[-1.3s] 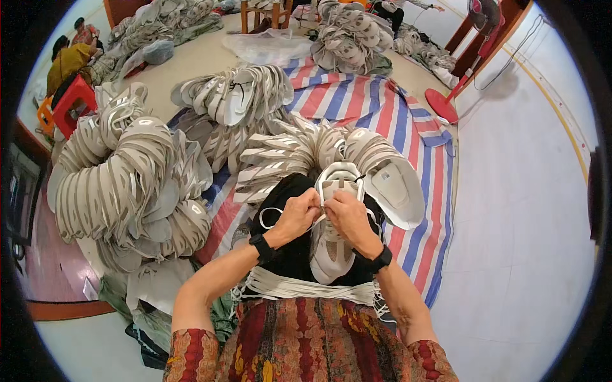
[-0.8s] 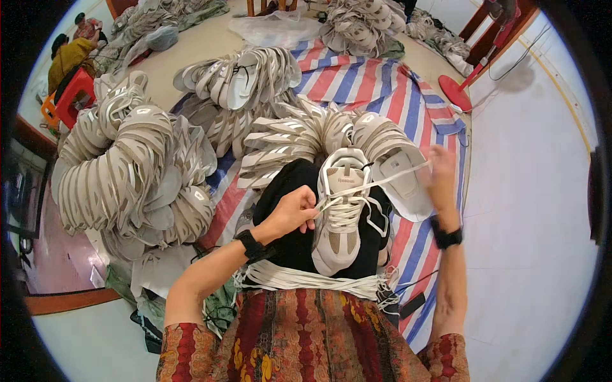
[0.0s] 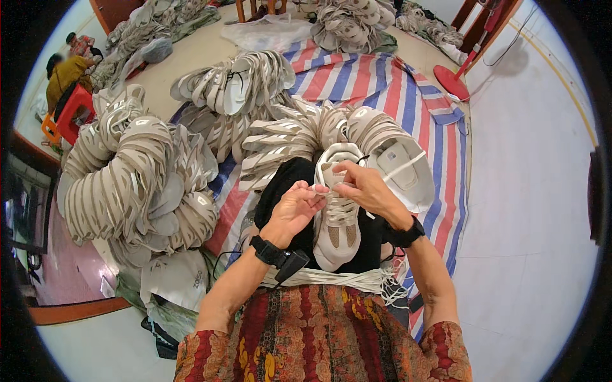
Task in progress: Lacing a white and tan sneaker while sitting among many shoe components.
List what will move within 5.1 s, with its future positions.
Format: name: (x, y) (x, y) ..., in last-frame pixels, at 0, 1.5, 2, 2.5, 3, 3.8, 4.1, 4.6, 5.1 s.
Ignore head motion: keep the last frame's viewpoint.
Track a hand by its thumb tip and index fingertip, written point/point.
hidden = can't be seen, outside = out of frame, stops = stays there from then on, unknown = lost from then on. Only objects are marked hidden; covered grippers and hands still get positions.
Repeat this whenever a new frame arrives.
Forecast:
white shoelace: (339, 206) (359, 205) (333, 196) (342, 198) (342, 193) (340, 205) stops
left hand: (313, 194)/(305, 188) (361, 189)/(361, 184) (240, 182)/(239, 174) (314, 176)/(314, 169) (278, 160)/(274, 150) (325, 214)/(319, 188) (325, 213)/(320, 186) (325, 208)/(321, 186) (328, 206)/(321, 188)
right hand: (338, 187)/(338, 172) (367, 192)/(367, 177) (375, 173)/(372, 160) (365, 200)/(370, 194) (379, 199)/(378, 186) (359, 191)/(363, 185) (356, 193)/(356, 182) (352, 198)/(353, 191) (355, 195)/(359, 190)

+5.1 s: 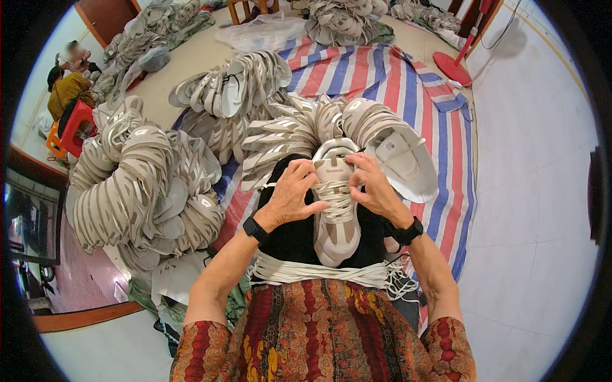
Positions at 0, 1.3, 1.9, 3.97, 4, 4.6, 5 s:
white shoelace: (335, 199) (338, 187) (336, 194) (333, 200) stops
left hand: (324, 201)/(316, 184) (233, 208)/(234, 212) (203, 210)/(202, 207) (314, 179)/(312, 181) (314, 178)/(311, 178) (319, 184)/(320, 188) (319, 184)/(320, 190)
right hand: (352, 189)/(355, 184) (441, 168)/(443, 172) (479, 211)/(480, 201) (330, 181)/(323, 172) (331, 181)/(322, 172) (331, 186)/(330, 171) (330, 188)/(330, 174)

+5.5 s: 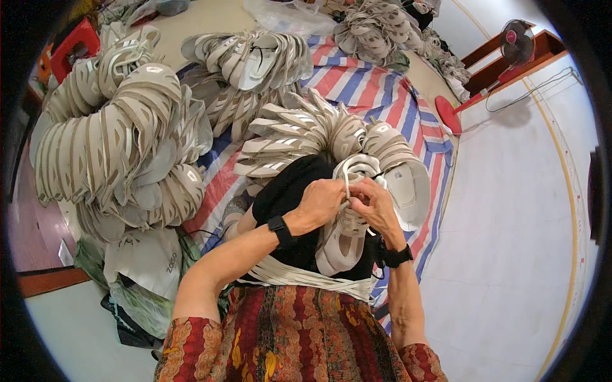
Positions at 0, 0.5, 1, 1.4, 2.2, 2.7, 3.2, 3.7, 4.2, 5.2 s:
white and tan sneaker upper: (345, 224) (345, 215) (343, 216) (346, 217) (349, 219) (351, 215) (352, 216) (352, 216) (352, 216) (362, 220)
white shoelace: (351, 218) (355, 207) (353, 210) (356, 211) (358, 214) (340, 196) (359, 201) (359, 204) (351, 202) (356, 206)
left hand: (342, 190)/(339, 189) (335, 193)/(333, 191) (331, 200)/(325, 194) (332, 192)/(329, 187) (370, 195)/(371, 193) (236, 141)/(234, 139) (337, 172)/(338, 163) (236, 199)/(239, 198) (313, 138)/(313, 135) (327, 166)/(327, 168)
right hand: (351, 200)/(351, 188) (416, 187)/(417, 182) (369, 199)/(370, 187) (364, 196)/(369, 194) (379, 201)/(386, 185) (374, 194)/(378, 184) (417, 205)/(417, 202) (441, 240)/(446, 234) (381, 199)/(376, 198) (376, 185)/(378, 178)

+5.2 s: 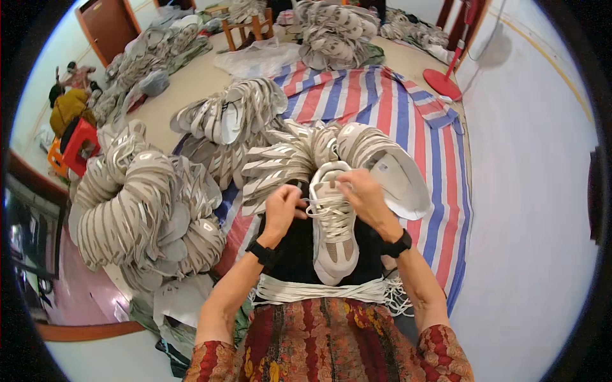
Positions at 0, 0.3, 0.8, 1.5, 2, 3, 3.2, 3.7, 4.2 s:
left hand: (297, 186)/(299, 187) (311, 206)/(313, 211) (312, 201)/(310, 199) (318, 200)/(315, 198) (313, 200)/(310, 197) (347, 191)/(345, 192) (306, 186)/(303, 184) (307, 218)/(317, 204) (319, 233)/(317, 211)
right hand: (343, 187)/(344, 179) (324, 199)/(322, 195) (326, 203)/(319, 195) (327, 205)/(322, 198) (352, 182)/(356, 182) (363, 193)/(362, 190) (361, 194)/(360, 192) (359, 212)/(350, 192) (353, 218)/(358, 206)

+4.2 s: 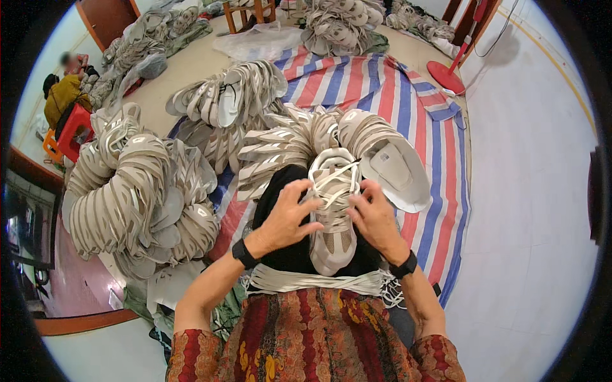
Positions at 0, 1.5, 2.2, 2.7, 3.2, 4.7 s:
white and tan sneaker upper: (334, 212) (364, 188) (394, 179) (389, 178) (386, 187) (386, 187)
white and tan sneaker upper: hidden (341, 170) (341, 170) (337, 200) (331, 202) (331, 204)
strung bundle of sneaker uppers: (325, 133) (333, 140) (333, 144) (328, 136) (326, 131) (326, 131)
left hand: (316, 222)/(316, 199) (361, 147)/(376, 117) (350, 155)/(356, 124) (314, 170)/(326, 161) (321, 167)/(328, 156) (347, 254)/(344, 263)
right hand: (353, 207)/(359, 196) (385, 184)/(389, 190) (420, 185)/(419, 170) (400, 168)/(407, 148) (372, 239)/(375, 229) (399, 218)/(401, 204)

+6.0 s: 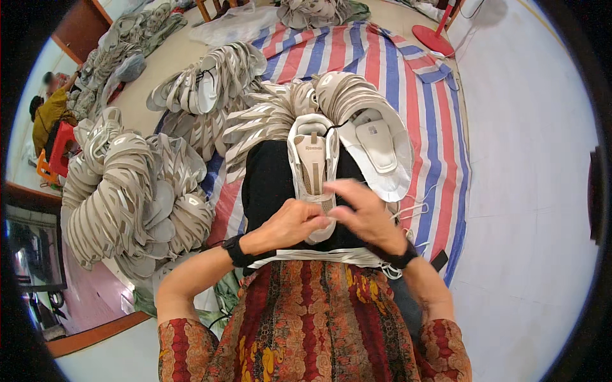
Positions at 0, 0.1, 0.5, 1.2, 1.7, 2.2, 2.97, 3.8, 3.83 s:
white shoelace: (406, 212) (384, 216) (340, 201) (330, 189) (332, 194) (329, 194) (321, 197) stops
left hand: (326, 221)/(320, 223) (322, 216)/(317, 219) (310, 214)/(307, 217) (300, 159)/(303, 139) (302, 157)/(302, 140) (298, 173)/(294, 170) (310, 194)/(304, 195) (314, 201)/(309, 198) (315, 201)/(309, 198)
right hand: (345, 205)/(343, 183) (319, 215)/(317, 197) (372, 190)/(376, 192) (340, 193)/(337, 189) (337, 197)/(336, 193) (335, 195)/(336, 196) (331, 197)/(334, 196) (327, 196)/(328, 193) (327, 196)/(328, 193)

